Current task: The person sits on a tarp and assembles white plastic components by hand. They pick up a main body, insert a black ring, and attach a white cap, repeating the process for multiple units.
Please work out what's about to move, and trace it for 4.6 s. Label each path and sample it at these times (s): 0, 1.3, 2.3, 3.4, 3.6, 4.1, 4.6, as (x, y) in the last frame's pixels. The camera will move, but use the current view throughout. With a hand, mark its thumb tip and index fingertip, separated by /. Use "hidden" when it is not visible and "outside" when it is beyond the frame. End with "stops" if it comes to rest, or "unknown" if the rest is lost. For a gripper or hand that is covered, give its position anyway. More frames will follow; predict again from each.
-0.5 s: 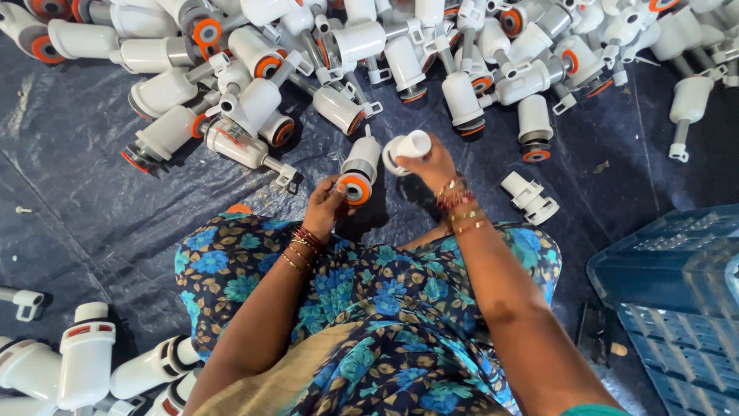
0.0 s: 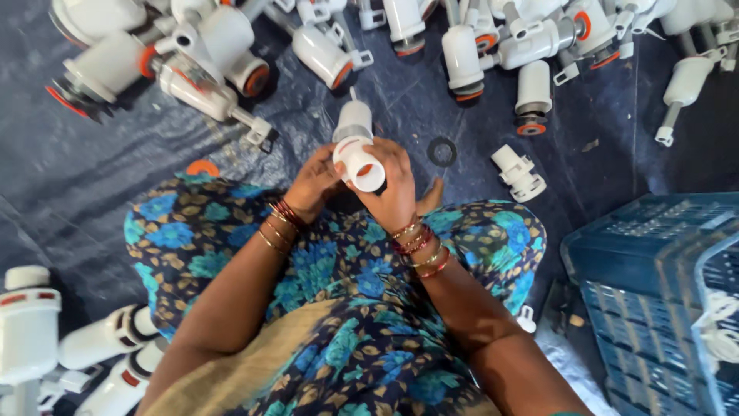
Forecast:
white slotted threaded cap: (361, 165) (353, 171) (352, 179) (349, 187) (352, 176) (349, 190) (342, 204)
left hand: (343, 166)/(349, 148) (340, 162)/(347, 146) (346, 171)/(345, 150) (348, 177)/(346, 155) (347, 172)/(342, 146) (343, 179)/(345, 158) (344, 192)/(342, 175)
right hand: (351, 180)/(368, 148) (365, 162)/(371, 147) (359, 171)/(366, 153) (350, 179)/(361, 158) (361, 170)/(368, 152) (352, 182)/(359, 158) (343, 192)/(350, 175)

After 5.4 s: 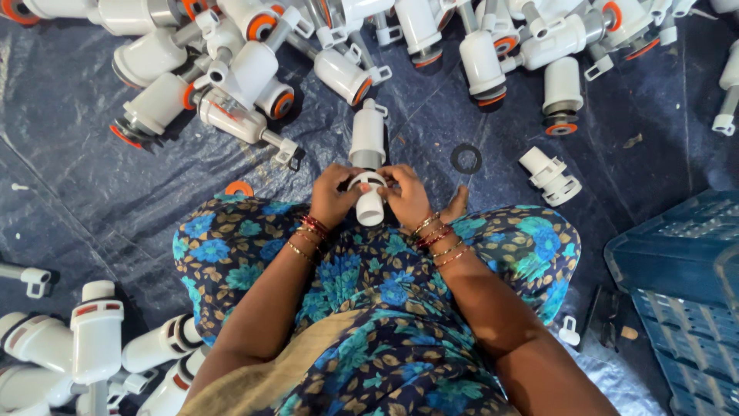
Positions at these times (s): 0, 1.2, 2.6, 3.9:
white slotted threaded cap: (368, 199) (369, 179) stops
left hand: (366, 187)/(360, 172) (369, 196)/(353, 159) (380, 213)/(356, 159) (376, 206)/(357, 161)
right hand: (379, 190)/(379, 173) (383, 177)/(386, 160) stops

